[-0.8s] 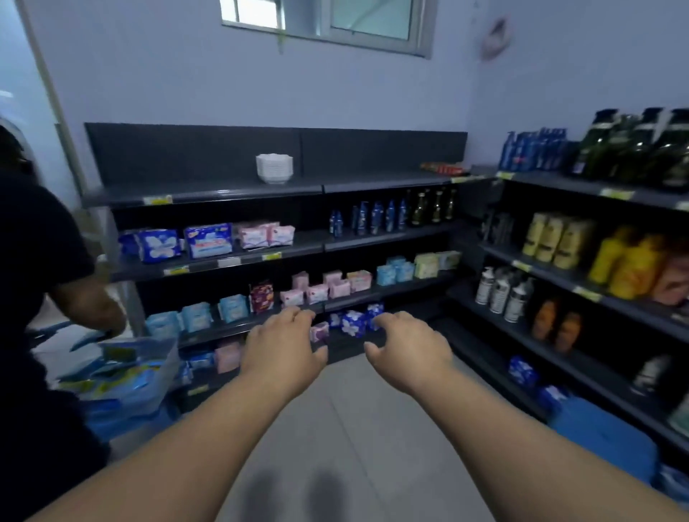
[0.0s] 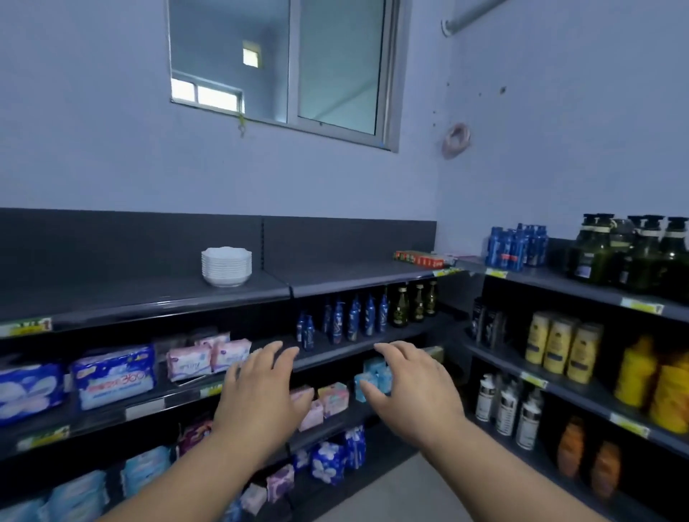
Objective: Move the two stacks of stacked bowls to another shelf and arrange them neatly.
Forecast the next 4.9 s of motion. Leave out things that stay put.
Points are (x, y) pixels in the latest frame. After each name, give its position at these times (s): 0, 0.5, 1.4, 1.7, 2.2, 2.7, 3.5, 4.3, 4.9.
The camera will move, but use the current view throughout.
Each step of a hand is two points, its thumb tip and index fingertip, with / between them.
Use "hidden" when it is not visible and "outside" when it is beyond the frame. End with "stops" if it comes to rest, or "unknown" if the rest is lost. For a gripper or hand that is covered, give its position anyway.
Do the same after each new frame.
stack of white floral bowls: (226, 266) (226, 266) (226, 266) (226, 266) (228, 266) (227, 267) (229, 266) (240, 259) (267, 271)
left hand: (315, 377)/(296, 333) (304, 308)/(289, 286) (237, 262)/(227, 247) (239, 247)/(220, 239) (225, 253)/(212, 250) (218, 251)/(201, 247) (220, 254)/(202, 248) (231, 248)/(216, 238) (263, 261)/(245, 252)
right hand: (359, 375)/(374, 335) (347, 295)/(349, 275) (256, 260)/(257, 248) (245, 248)/(246, 241) (235, 250)/(234, 242) (236, 251)/(236, 244) (237, 247)/(239, 242) (249, 241)/(249, 233) (274, 251)/(265, 243)

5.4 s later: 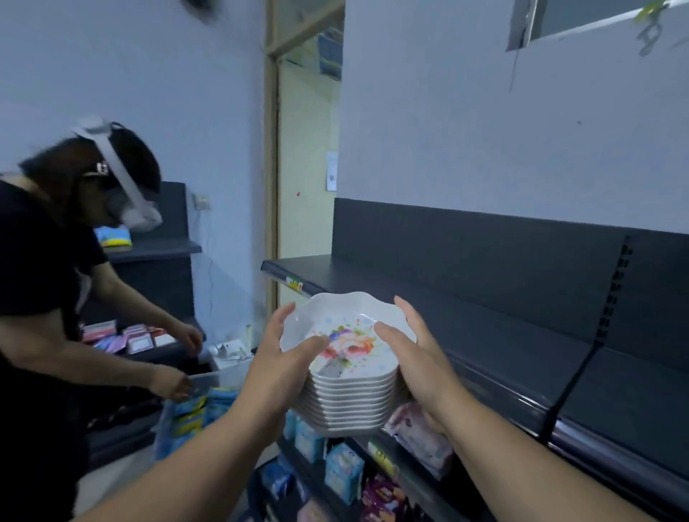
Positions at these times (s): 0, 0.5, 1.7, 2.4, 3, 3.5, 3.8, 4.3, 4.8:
stack of white floral bowls: (348, 363) outside outside hidden hidden outside outside outside outside
left hand: (325, 335)/(300, 300) outside unknown
right hand: (379, 319)/(394, 289) outside outside unknown

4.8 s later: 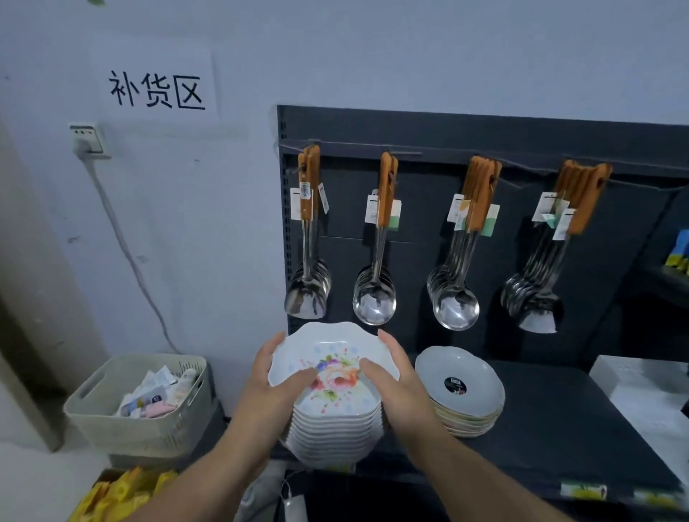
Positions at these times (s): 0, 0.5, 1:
stack of white floral bowls: (334, 393) (348, 377) (333, 380)
left hand: (313, 368)/(290, 330) (334, 366)/(318, 343) (320, 372)/(309, 351)
right hand: (363, 357)/(376, 326) (363, 363)/(374, 341) (347, 369)/(358, 350)

